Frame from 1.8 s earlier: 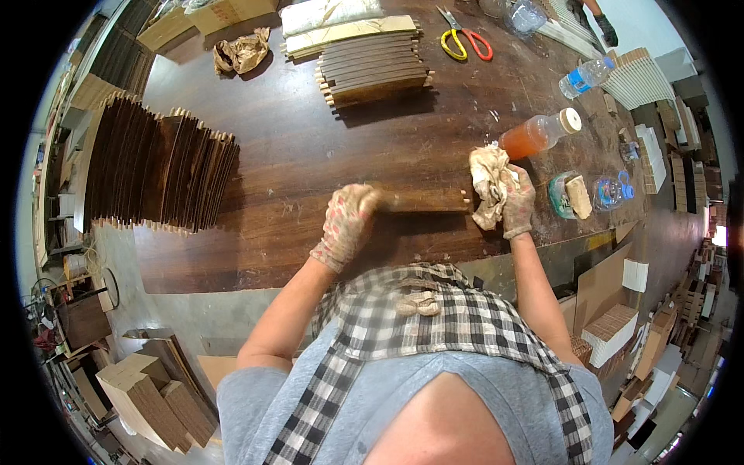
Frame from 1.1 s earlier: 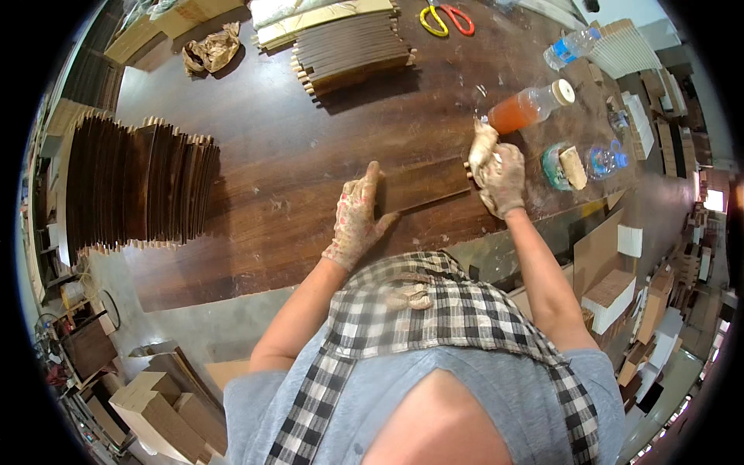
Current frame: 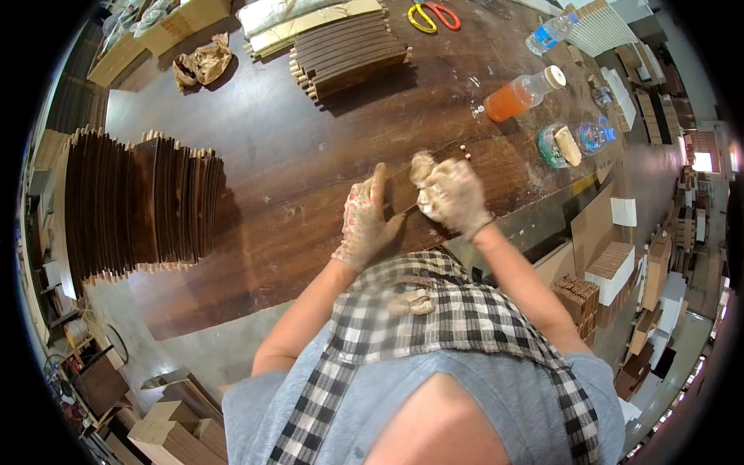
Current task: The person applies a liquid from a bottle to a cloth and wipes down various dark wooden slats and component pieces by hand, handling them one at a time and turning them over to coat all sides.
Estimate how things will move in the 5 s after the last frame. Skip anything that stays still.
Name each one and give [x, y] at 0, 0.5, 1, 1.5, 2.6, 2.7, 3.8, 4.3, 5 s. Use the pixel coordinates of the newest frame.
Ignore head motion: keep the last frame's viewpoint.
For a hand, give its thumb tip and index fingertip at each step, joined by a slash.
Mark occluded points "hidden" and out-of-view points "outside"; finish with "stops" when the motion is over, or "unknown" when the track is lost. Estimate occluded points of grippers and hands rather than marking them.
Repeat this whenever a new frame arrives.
stained cream cloth: [424, 180] [451, 171] [406, 199] [473, 160] [387, 174] [373, 173] [475, 153] [476, 152] [446, 141]
dark wooden slat with dowels: [413, 186] [422, 183] [425, 172] [410, 169] [446, 168] [451, 164] [410, 166] [384, 150] hidden
left hand: [396, 216]/[378, 163] [400, 213]/[386, 163] [396, 216]/[393, 176] [386, 199]/[382, 182] [404, 210]/[410, 198] [404, 210]/[409, 199] [398, 192]/[394, 161] [384, 175]/[367, 139] [295, 126]/[248, 101]
right hand: [438, 181]/[445, 171] [441, 175]/[447, 170] [408, 206]/[411, 198] [475, 153]/[480, 148] [393, 181]/[388, 175] [393, 181]/[389, 174] [480, 148]/[482, 142] [482, 146]/[482, 140] [449, 133]/[451, 117]

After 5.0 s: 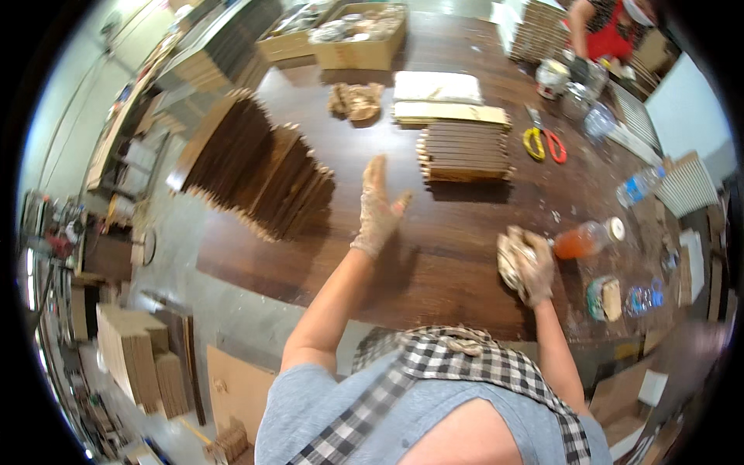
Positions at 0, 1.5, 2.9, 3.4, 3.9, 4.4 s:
stained cream cloth: [511, 258] [473, 262] [607, 222] [568, 260] [613, 247] [514, 272]
dark wooden slat with dowels: [466, 174] [462, 278] hidden [539, 275] [539, 275] [479, 274]
bottle of orange liquid: [586, 239] [586, 239] [578, 240] [557, 209] [581, 232] [583, 238]
left hand: [403, 189]/[378, 152] [440, 296]/[451, 270] [576, 261]/[581, 222] [552, 222]/[558, 217] [574, 258]/[577, 217] [473, 312]/[485, 302]
right hand: [517, 252]/[525, 239] [488, 264]/[495, 255] [616, 230]/[622, 218] [573, 265]/[566, 250] [617, 256]/[615, 239] [523, 272]/[523, 255]

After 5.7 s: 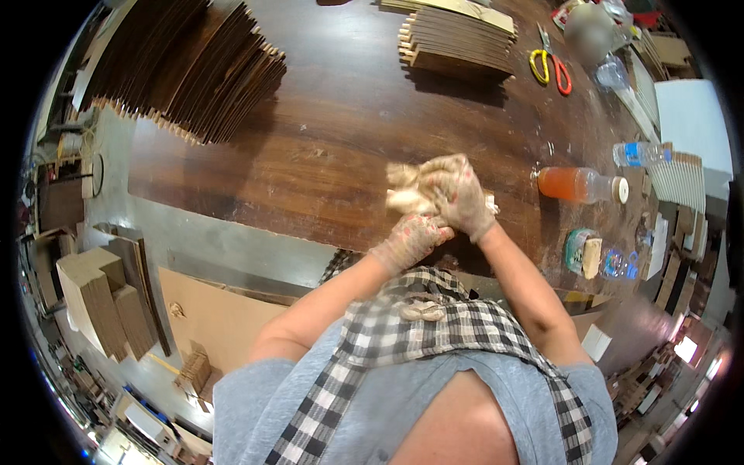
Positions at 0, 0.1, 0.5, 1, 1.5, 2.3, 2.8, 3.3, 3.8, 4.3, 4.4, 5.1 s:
stained cream cloth: [412, 188] [426, 160] [412, 190] [454, 197] [552, 287] [487, 232] [502, 272] [471, 299] [480, 298] [500, 246] [461, 220] [500, 244]
dark wooden slat with dowels: [432, 207] [432, 196] [491, 214] [458, 209] [486, 214] [484, 211] [495, 220] [503, 227] [507, 232] [499, 242] [473, 250] [470, 226]
beige sanding block: [592, 257] [592, 257] [592, 257] [592, 257] [592, 257] [493, 188] [513, 229] [484, 263] [503, 264] [530, 212] [485, 185] [517, 197]
left hand: [439, 238]/[448, 234] [442, 239]/[451, 233] [409, 205]/[406, 151] [400, 205]/[408, 161] [412, 211]/[426, 169] [420, 223]/[427, 179] [433, 207]/[452, 180] [440, 209]/[475, 194] [443, 208]/[475, 192] [431, 236]/[447, 196] [427, 243]/[437, 204] [401, 177]/[439, 194]
right hand: [425, 192]/[426, 183] [438, 166]/[441, 159] [413, 197]/[414, 186] [456, 199]/[460, 193] [569, 270]/[576, 270] [498, 210]/[509, 182] [515, 251]/[526, 230] [483, 282]/[497, 261] [496, 283]/[509, 266] [510, 235]/[536, 218] [471, 212]/[504, 197] [519, 224]/[532, 198]

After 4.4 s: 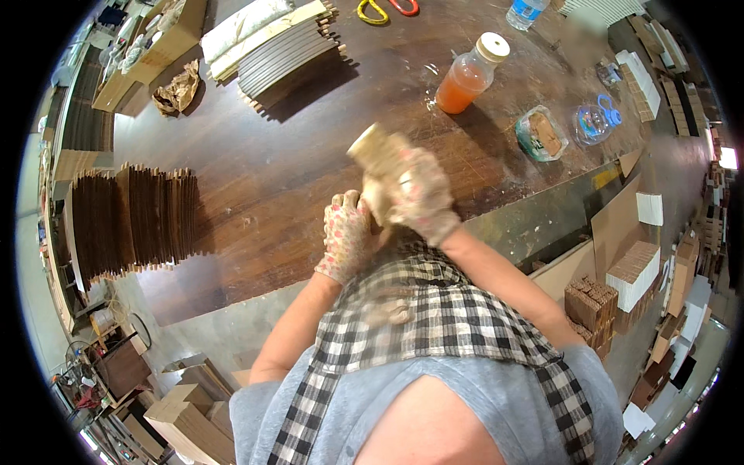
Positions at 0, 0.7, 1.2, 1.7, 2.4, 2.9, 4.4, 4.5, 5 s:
stained cream cloth: [379, 195] [427, 192] [432, 195] [392, 255] [395, 240] [547, 164] [394, 126] [358, 177] [378, 159]
dark wooden slat with dowels: [381, 219] [342, 202] [344, 216] [326, 182] [340, 174] [367, 182] [357, 186] [349, 202] [357, 195]
beige sanding block: [377, 152] [409, 139] [391, 151] [355, 222] [365, 196] [557, 125] [555, 132] stops
left hand: [385, 230]/[367, 193] [307, 197]/[347, 188] [313, 204]/[354, 196] [295, 177]/[334, 166] [309, 170]/[352, 161] [340, 167]/[371, 175] [354, 226]/[307, 187] stops
right hand: [386, 182]/[403, 147] [429, 161]/[427, 128] [416, 168]/[404, 138] [391, 237]/[375, 214] [401, 216]/[397, 188] [562, 146]/[571, 130] [388, 135]/[392, 125] [366, 169]/[371, 153] [388, 159]/[396, 145]

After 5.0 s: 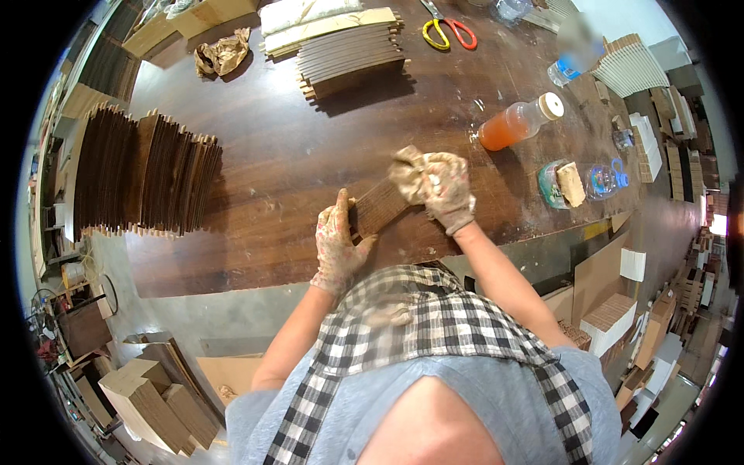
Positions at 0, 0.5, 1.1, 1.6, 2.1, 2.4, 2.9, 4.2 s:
stained cream cloth: [410, 174] [444, 166] [323, 144] [337, 158] [450, 194] [388, 240] [393, 228] [421, 162]
dark wooden slat with dowels: [386, 203] [371, 190] [372, 190] [374, 194] [367, 190] [361, 188] [213, 157] hidden
dark wooden slat with dowels: [359, 81] [359, 81] [359, 81] [359, 81] [359, 81] [359, 81] [359, 81] [375, 177]
left hand: [369, 234]/[343, 187] [377, 231]/[397, 211] [412, 244]/[422, 228] [413, 243]/[422, 229] [382, 230]/[385, 212] [364, 202]/[327, 172] [227, 191]/[198, 160] [362, 211]/[321, 167]
right hand: [420, 176]/[430, 164] [444, 171]/[446, 160] [329, 133]/[332, 129] [344, 152]/[348, 149] [452, 181]/[453, 171] [373, 234]/[366, 222] [391, 224]/[380, 212] [416, 159]/[418, 150]

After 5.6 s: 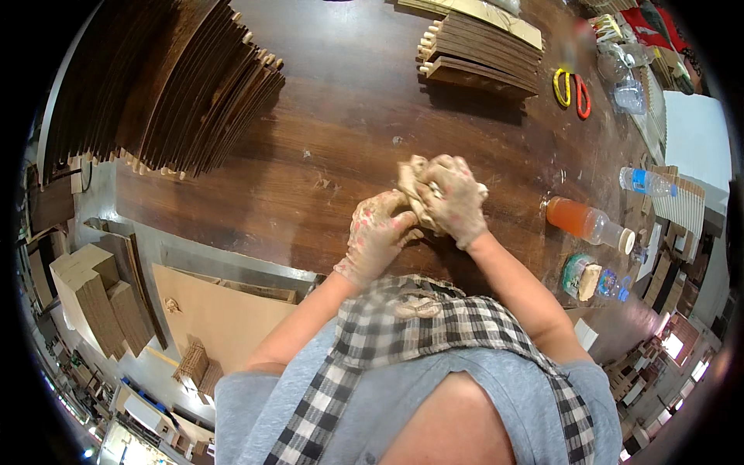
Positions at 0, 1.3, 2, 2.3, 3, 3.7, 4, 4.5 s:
stained cream cloth: [418, 192] [472, 220] [533, 243] [430, 211] [513, 195] [506, 222] [503, 222] [500, 171]
dark wooden slat with dowels: [425, 216] [438, 210] [455, 201] [465, 193] [453, 202] [447, 194] [238, 48] [161, 72]
left hand: [420, 237]/[412, 222] [418, 221]/[410, 175] [419, 258]/[431, 220] [423, 236]/[413, 185] [420, 240]/[422, 188] [431, 232]/[438, 191] [217, 131]/[186, 80] [415, 95]/[382, 48]
right hand: [425, 192]/[430, 184] [463, 226]/[470, 224] [540, 236]/[544, 232] [436, 205]/[444, 189] [505, 195]/[506, 191] [507, 227]/[513, 222] [506, 226]/[512, 223] [506, 162]/[530, 143]

